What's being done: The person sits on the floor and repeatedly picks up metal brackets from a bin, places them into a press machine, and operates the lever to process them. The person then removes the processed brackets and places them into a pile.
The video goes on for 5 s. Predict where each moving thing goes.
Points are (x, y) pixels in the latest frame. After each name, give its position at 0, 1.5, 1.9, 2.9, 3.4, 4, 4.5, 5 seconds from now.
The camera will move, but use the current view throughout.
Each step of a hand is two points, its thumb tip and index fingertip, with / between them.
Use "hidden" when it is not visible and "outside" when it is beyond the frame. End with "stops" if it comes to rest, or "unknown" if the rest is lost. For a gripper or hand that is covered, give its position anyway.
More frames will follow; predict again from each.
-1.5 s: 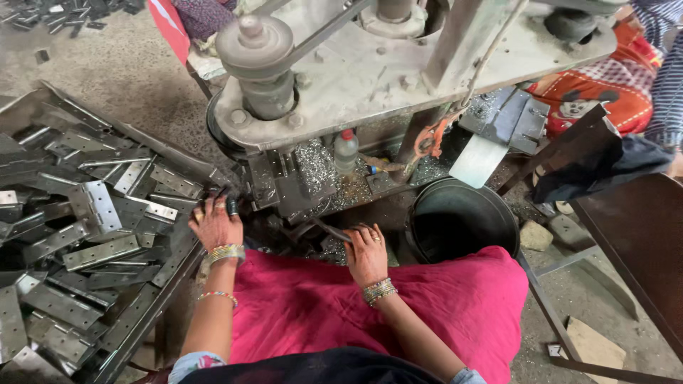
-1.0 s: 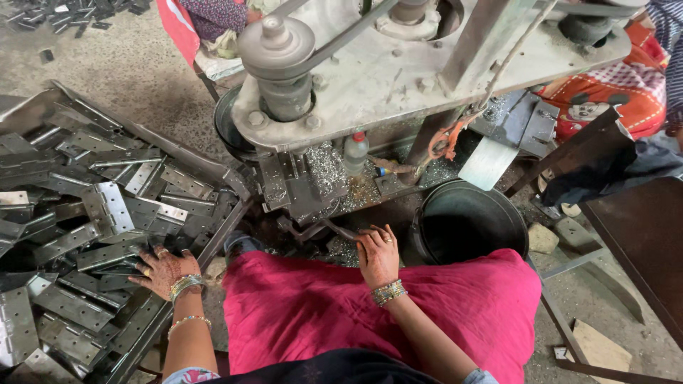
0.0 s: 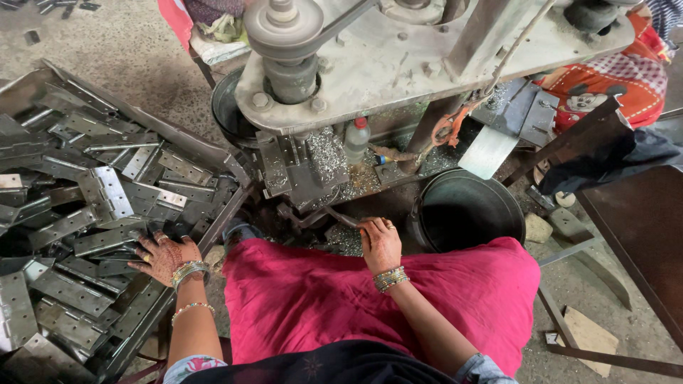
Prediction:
left hand: (183, 240)/(154, 233) (182, 238)/(153, 228) (168, 241)/(121, 240) (143, 244)/(110, 252) (133, 259)/(115, 263) (172, 265)/(148, 261) (180, 262)/(142, 254) (192, 252)/(176, 245)

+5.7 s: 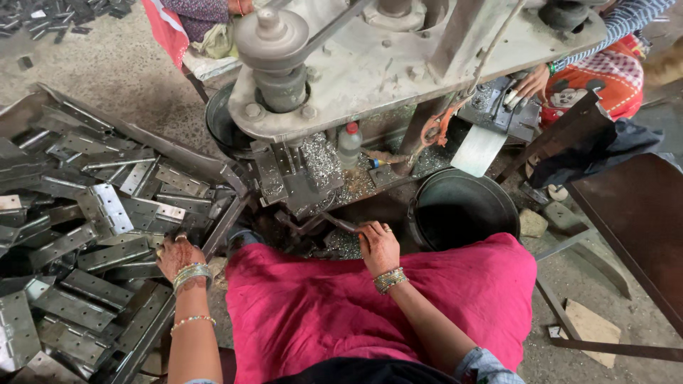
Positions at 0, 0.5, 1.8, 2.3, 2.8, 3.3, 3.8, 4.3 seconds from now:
metal press lever: (340, 223) (338, 222) (349, 223) (346, 225) (349, 245) (354, 215) stops
steel hinge bracket: hidden hidden hidden (126, 288) (212, 277) (306, 265) (309, 275) (315, 264)
left hand: (189, 246)/(183, 238) (195, 249)/(176, 242) (177, 265)/(161, 262) (137, 285)/(123, 285) (258, 238)/(245, 231) (303, 262)/(293, 245) (296, 265)/(289, 248) (301, 262)/(280, 242)
right hand: (362, 236)/(358, 231) (362, 235)/(358, 230) (363, 236)/(360, 232) (359, 238)/(357, 234) (346, 261)/(346, 252) (321, 291)/(319, 247) (319, 294)/(314, 256) (331, 269)/(322, 253)

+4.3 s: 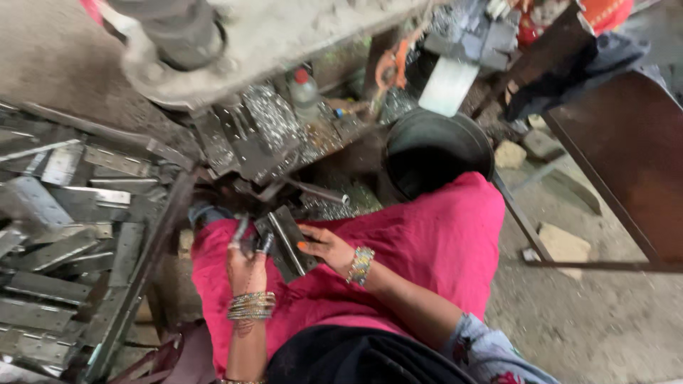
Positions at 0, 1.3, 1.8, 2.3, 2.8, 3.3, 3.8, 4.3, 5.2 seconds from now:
steel hinge bracket: (285, 243) (285, 249) (286, 250) (285, 250) (286, 245) (266, 221) (241, 145) (237, 141) (235, 139)
left hand: (268, 243)/(244, 225) (276, 251)/(273, 237) (277, 257)/(274, 242) (270, 257)/(270, 246) (270, 265)/(269, 248) (243, 236)/(242, 221) (270, 173)/(262, 163) (254, 163)/(247, 158) (251, 170)/(244, 163)
right hand: (302, 247)/(292, 231) (301, 237)/(297, 236) (303, 240)/(299, 238) (309, 242)/(303, 232) (308, 239)/(304, 230) (323, 194)/(321, 169) (322, 194)/(324, 183) (337, 211)/(340, 202) (327, 201)/(330, 193)

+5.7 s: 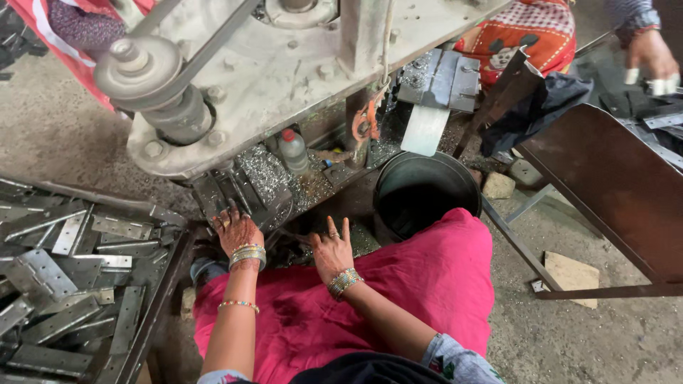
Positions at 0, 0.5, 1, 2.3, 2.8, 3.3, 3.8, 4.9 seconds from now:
metal press lever: (300, 239) (299, 236) (308, 242) (309, 240) (311, 245) (305, 244) (302, 237) (313, 249)
steel hinge bracket: (232, 194) (225, 189) (229, 187) (227, 179) (225, 187) (217, 189) (240, 211) (230, 193)
left hand: (248, 222)/(242, 217) (241, 210)/(237, 208) (244, 208)/(241, 206) (234, 197)/(230, 191) (237, 202)/(231, 191) (242, 215)/(240, 202) (252, 232)/(242, 223) (246, 211)/(239, 207)
right hand: (317, 246)/(314, 235) (315, 240)/(312, 230) (328, 251)/(324, 240) (330, 251)/(332, 246) (332, 255)/(333, 244) (328, 255)/(322, 244) (324, 246)/(316, 231) (332, 256)/(336, 246)

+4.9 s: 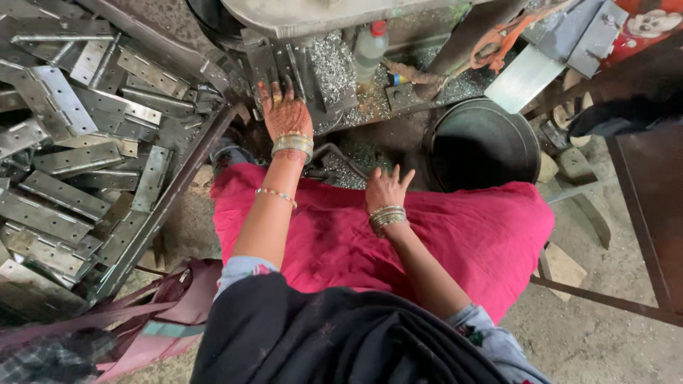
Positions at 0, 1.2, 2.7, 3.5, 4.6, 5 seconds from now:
steel hinge bracket: (288, 70) (285, 49) hidden hidden hidden hidden
steel hinge bracket: (152, 178) (152, 178) (176, 145) (136, 144) (303, 101) (293, 81)
left hand: (301, 98)/(293, 91) (294, 78)/(287, 70) (165, 162)/(143, 157) (142, 172)/(119, 159) (308, 131)/(304, 120) (307, 117)/(299, 105)

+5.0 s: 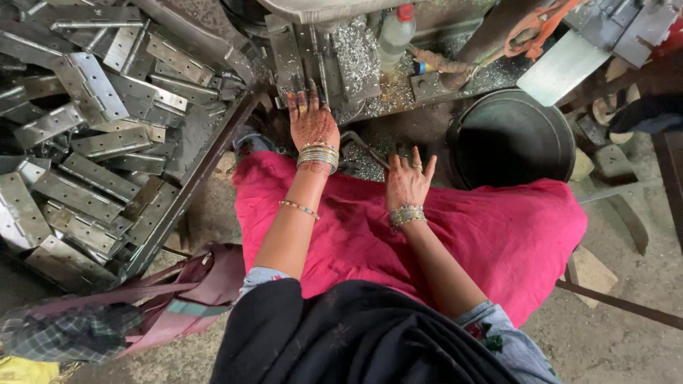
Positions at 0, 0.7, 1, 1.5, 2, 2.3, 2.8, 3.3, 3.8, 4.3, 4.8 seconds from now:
metal press lever: (371, 153) (373, 156) (371, 170) (373, 174) (357, 186) (353, 172) stops
steel hinge bracket: (316, 77) (319, 55) (318, 59) (313, 65) (294, 75) (297, 84) (305, 102) (303, 117) (304, 109) (307, 110) (311, 109)
left hand: (328, 113)/(321, 100) (325, 98)/(319, 92) (322, 85)/(317, 80) (314, 70)/(310, 61) (285, 92)/(284, 69) (296, 115)/(288, 95) (295, 126)/(286, 116) (299, 151)/(290, 138) (301, 144)/(293, 134) (305, 142)/(297, 132) (307, 141)/(300, 130)
right hand: (394, 175)/(395, 161) (393, 182)/(398, 165) (391, 186)/(395, 168) (398, 182)/(399, 174) (379, 200)/(382, 190) (369, 193)/(375, 184) stops

